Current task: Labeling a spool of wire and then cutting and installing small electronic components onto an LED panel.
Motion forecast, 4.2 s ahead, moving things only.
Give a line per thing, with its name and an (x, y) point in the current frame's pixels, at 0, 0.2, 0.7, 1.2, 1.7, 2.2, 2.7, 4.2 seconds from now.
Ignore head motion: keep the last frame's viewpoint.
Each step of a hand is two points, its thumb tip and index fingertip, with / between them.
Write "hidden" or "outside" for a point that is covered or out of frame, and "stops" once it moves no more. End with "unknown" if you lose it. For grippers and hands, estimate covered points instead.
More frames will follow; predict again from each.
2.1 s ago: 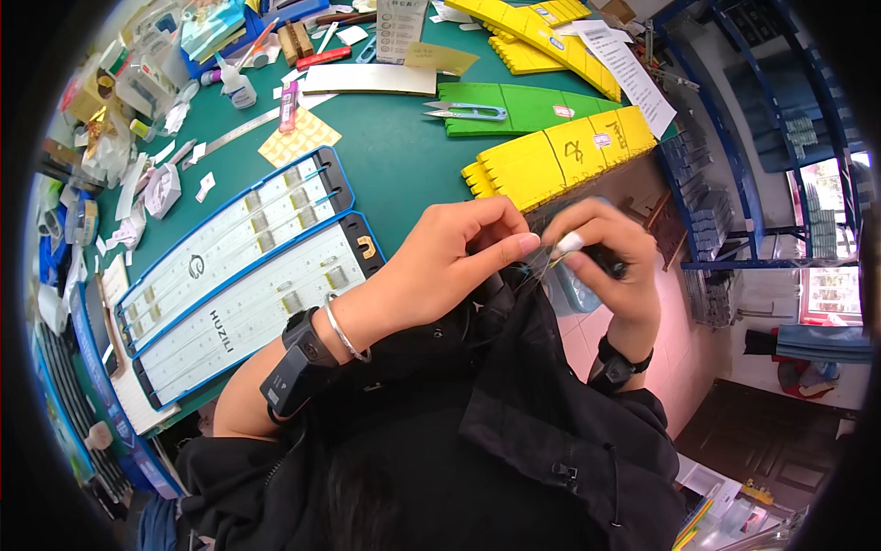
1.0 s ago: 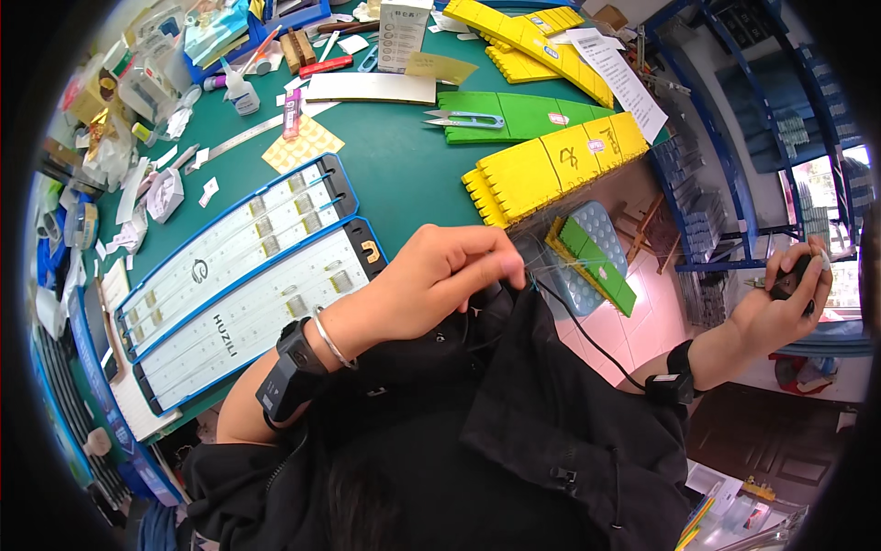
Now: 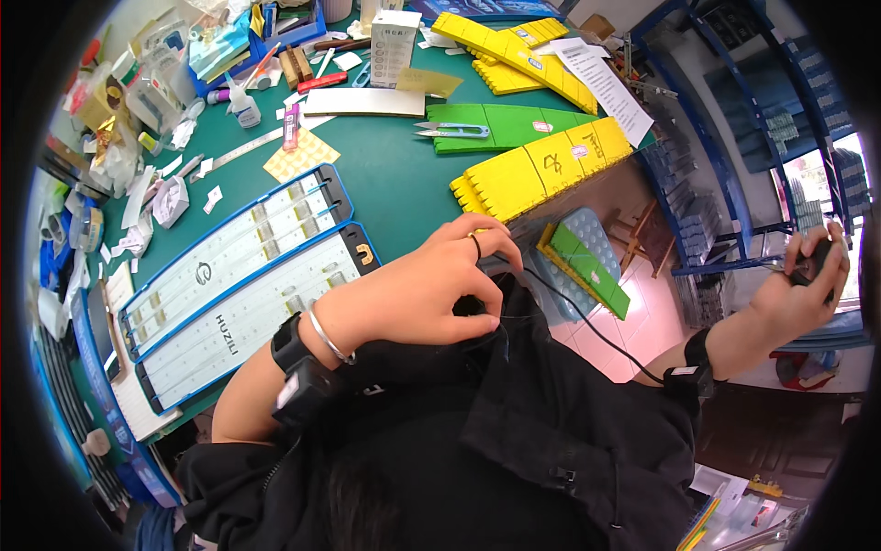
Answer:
small black-handled pliers: (809, 263) (789, 239) (782, 215) (781, 219) (759, 106) (478, 170) (278, 361) (267, 367)
thin fishing line with hooks: (626, 258) (632, 263) (606, 209) (602, 217) (641, 171) (318, 374) (233, 423) (211, 413)
left hand: (501, 318)/(493, 309) (482, 349)/(457, 354) (473, 234)/(472, 277) (444, 316)/(432, 304) (516, 331)/(537, 291) (170, 357)/(186, 370) (151, 396)/(145, 391) (151, 391)/(139, 390)
right hand: (837, 248)/(830, 229) (811, 213)/(798, 199) (803, 186)/(793, 176) (802, 192)/(792, 179) (790, 70)/(759, 26) (478, 114)/(461, 105) (267, 379)/(253, 374) (260, 386)/(247, 381)

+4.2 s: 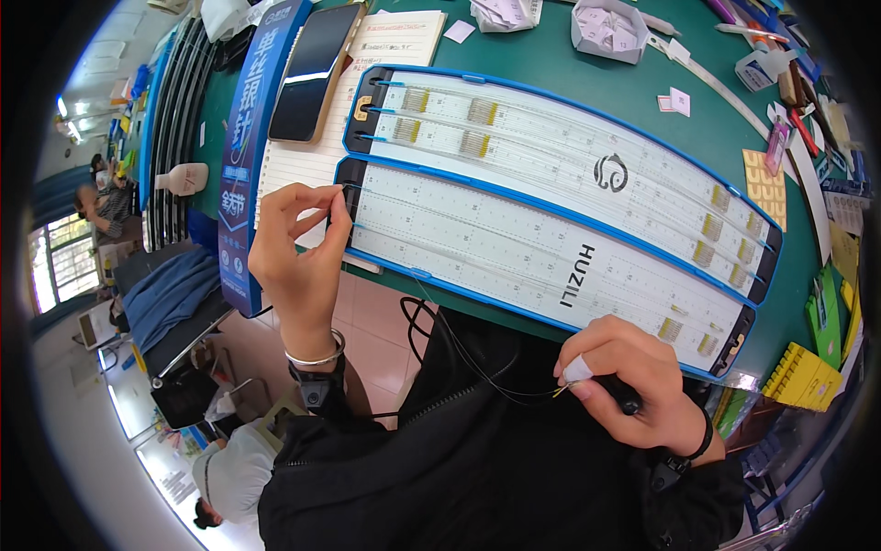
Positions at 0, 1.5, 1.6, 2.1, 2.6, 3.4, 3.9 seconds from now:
small black-handled pliers: (618, 393) (791, 351) (780, 345) (738, 325) (733, 327) (728, 336) (722, 337)
thin fishing line with hooks: (458, 344) (677, 292) (676, 291) (679, 297) (688, 304) (677, 310) (677, 308)
left hand: (335, 198)/(317, 188) (642, 283)/(661, 253) (647, 286)/(661, 255) (643, 295)/(659, 266) (659, 291)/(667, 267) (629, 367)/(627, 304) (631, 351)/(619, 297)
right hand: (571, 382)/(573, 375) (764, 311)/(811, 315) (744, 335)/(803, 328) (714, 351)/(759, 320) (713, 352)/(755, 332) (716, 348)/(749, 345) (704, 355)/(742, 350)

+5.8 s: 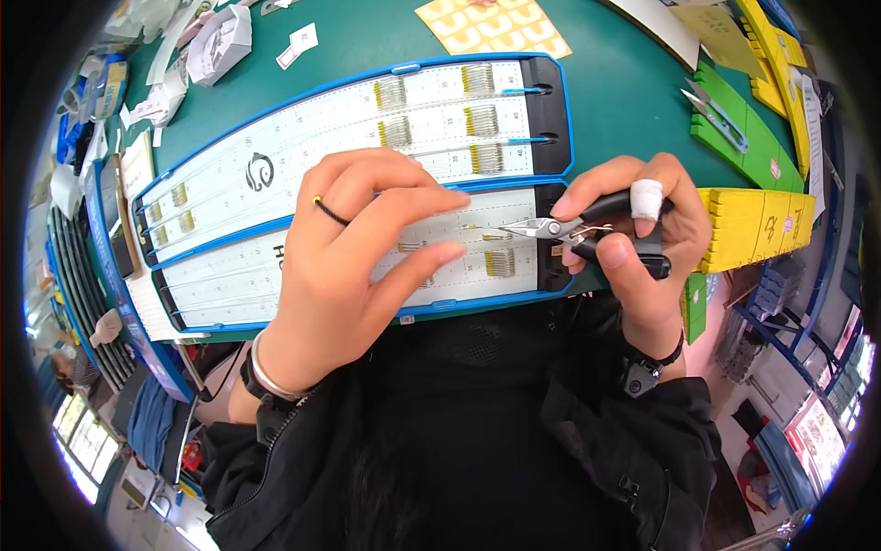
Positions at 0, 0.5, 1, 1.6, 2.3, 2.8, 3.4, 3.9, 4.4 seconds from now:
small black-handled pliers: (582, 230) (582, 239) (586, 239) (577, 242) (589, 237) (587, 238) (493, 246) (498, 249) (486, 242)
thin fishing line with hooks: (479, 227) (497, 234) (502, 235) (494, 235) (496, 232) (501, 235) (413, 245) (411, 246) (402, 242)
left hand: (436, 250)/(446, 214) (444, 327)/(451, 250) (448, 321)/(450, 252) (444, 307)/(447, 249) (392, 300)/(391, 245) (362, 320)/(350, 252) (365, 323)/(362, 258) (372, 333)/(367, 258) (367, 325)/(355, 248)
right hand: (594, 238)/(643, 215) (568, 253)/(626, 238) (586, 248)/(633, 238) (576, 254)/(625, 247) (575, 244)/(632, 230) (588, 241)/(640, 232) (476, 273)/(538, 246) (480, 274)/(541, 249) (477, 264)/(530, 247)

